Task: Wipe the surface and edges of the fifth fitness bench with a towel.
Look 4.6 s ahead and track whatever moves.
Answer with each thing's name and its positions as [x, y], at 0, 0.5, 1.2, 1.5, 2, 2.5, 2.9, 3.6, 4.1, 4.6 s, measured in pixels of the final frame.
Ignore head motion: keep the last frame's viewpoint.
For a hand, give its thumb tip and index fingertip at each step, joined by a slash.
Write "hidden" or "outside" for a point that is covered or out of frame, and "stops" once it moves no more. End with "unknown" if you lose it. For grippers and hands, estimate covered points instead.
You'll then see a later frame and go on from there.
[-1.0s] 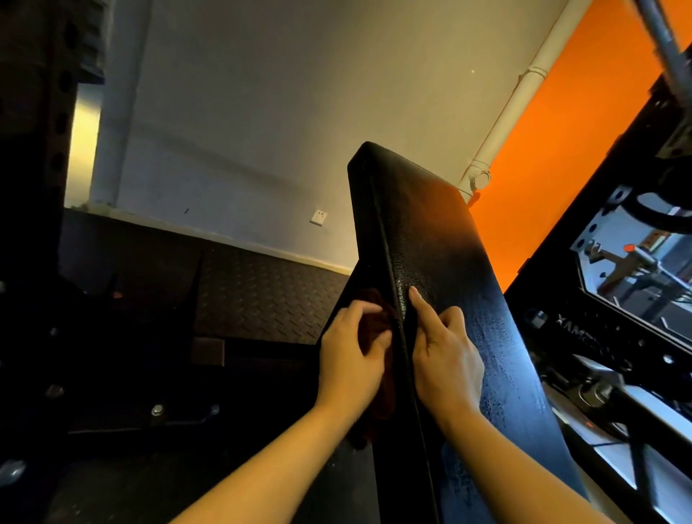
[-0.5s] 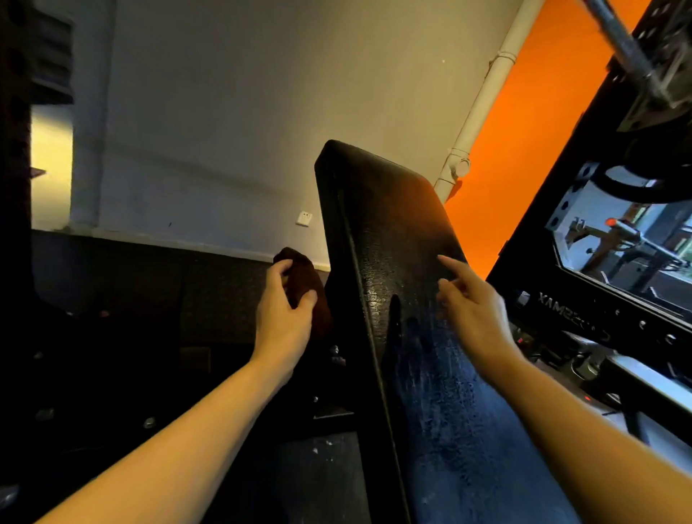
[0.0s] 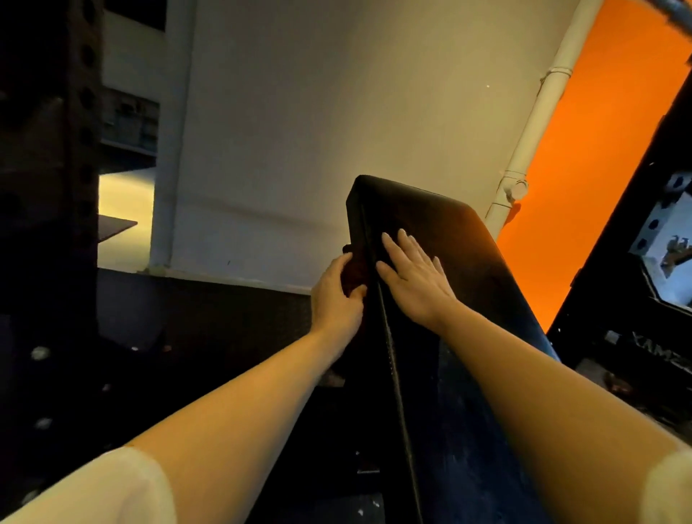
dark red towel: [354, 277] [347, 234] [344, 247] [344, 242] [339, 241] [340, 230] [338, 240] [362, 362] [387, 373] [487, 418]
left hand: [364, 285]/[353, 250] [355, 238]/[348, 211] [353, 222]/[351, 203] [346, 204]/[350, 184] [345, 200]/[348, 184] [349, 189]/[354, 173] [346, 208]/[348, 192] [370, 339]/[374, 310] [393, 359]/[392, 317] [378, 365]/[394, 344]
right hand: [377, 261]/[382, 230] [370, 218]/[375, 193] [371, 216]/[375, 190] [371, 214]/[374, 190] [372, 214]/[375, 189] [371, 214]/[374, 190] [371, 216]/[375, 191] [377, 250]/[386, 224] [433, 367]/[446, 307] [472, 424]/[515, 352]

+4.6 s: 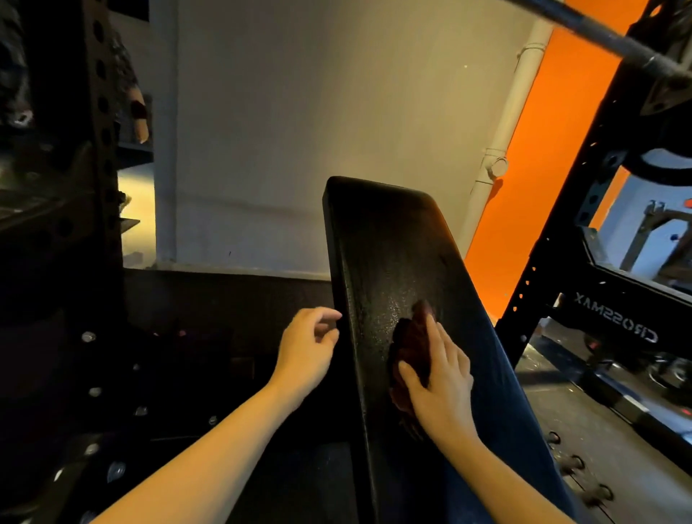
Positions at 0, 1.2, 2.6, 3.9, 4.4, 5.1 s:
dark red towel: [411, 354] [360, 376] outside hidden hidden hidden
left hand: [336, 324]/[347, 309] [332, 415]/[337, 380] outside unknown
right hand: [402, 359]/[430, 309] [353, 395]/[363, 349] outside unknown

